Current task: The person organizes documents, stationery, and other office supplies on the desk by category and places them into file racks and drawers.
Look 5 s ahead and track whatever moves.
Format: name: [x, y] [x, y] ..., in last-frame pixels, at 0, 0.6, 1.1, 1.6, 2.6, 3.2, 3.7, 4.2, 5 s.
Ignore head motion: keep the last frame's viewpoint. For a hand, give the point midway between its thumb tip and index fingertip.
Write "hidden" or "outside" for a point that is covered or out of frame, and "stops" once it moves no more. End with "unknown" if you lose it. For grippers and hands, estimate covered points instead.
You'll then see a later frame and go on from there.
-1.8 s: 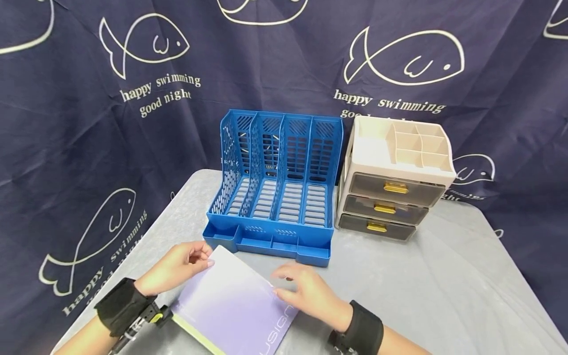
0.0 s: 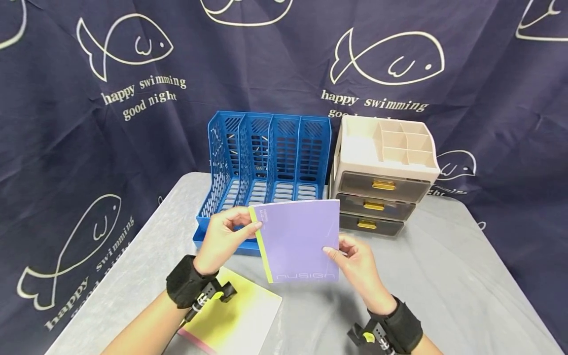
purple notebook with green spine: [299, 242] [312, 246] [321, 247] [327, 246] [289, 178] [304, 157] [306, 159] [306, 163] [307, 171]
left hand: [257, 223] [276, 231] [289, 230] [294, 231] [253, 165] [282, 147] [289, 151] [290, 157] [292, 167]
right hand: [322, 250] [342, 236] [353, 236] [359, 237] [358, 244] [353, 255] [347, 264] stops

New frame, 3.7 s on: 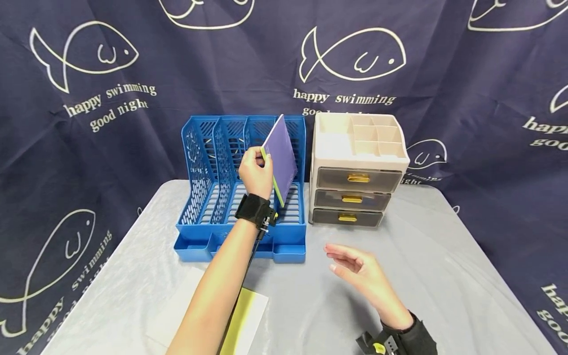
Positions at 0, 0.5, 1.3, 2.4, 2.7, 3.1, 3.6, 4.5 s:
purple notebook with green spine: [280, 159] [282, 162] [284, 168] [267, 167] stops
yellow notebook with pink spine: [243, 321] [243, 321] [243, 321] [243, 321] [243, 321] [243, 321] [243, 321] [201, 314]
left hand: [263, 151] [265, 158] [269, 167] [260, 158] [251, 168] [235, 195] [214, 245] [199, 283]
right hand: [326, 259] [325, 262] [325, 263] [316, 263] [309, 265] [286, 273] [265, 284] [254, 300]

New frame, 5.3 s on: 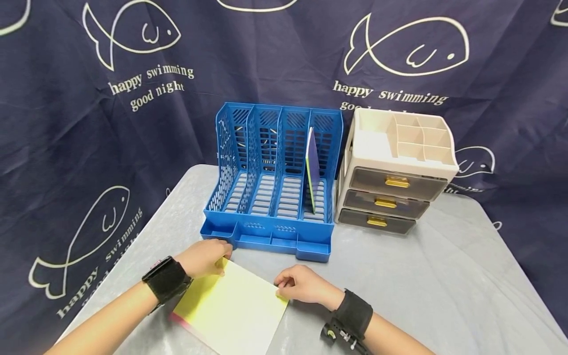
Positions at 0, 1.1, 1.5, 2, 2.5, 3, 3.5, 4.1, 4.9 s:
yellow notebook with pink spine: [231, 309] [274, 269] [299, 236] [321, 227] [326, 208] [317, 169] [316, 159] [321, 164] [321, 172]
left hand: [221, 271] [245, 220] [253, 210] [281, 210] [284, 199] [278, 164] [287, 152] [300, 160] [305, 170]
right hand: [272, 294] [307, 273] [331, 254] [349, 246] [362, 239] [360, 250] [361, 258] [360, 267] [359, 270]

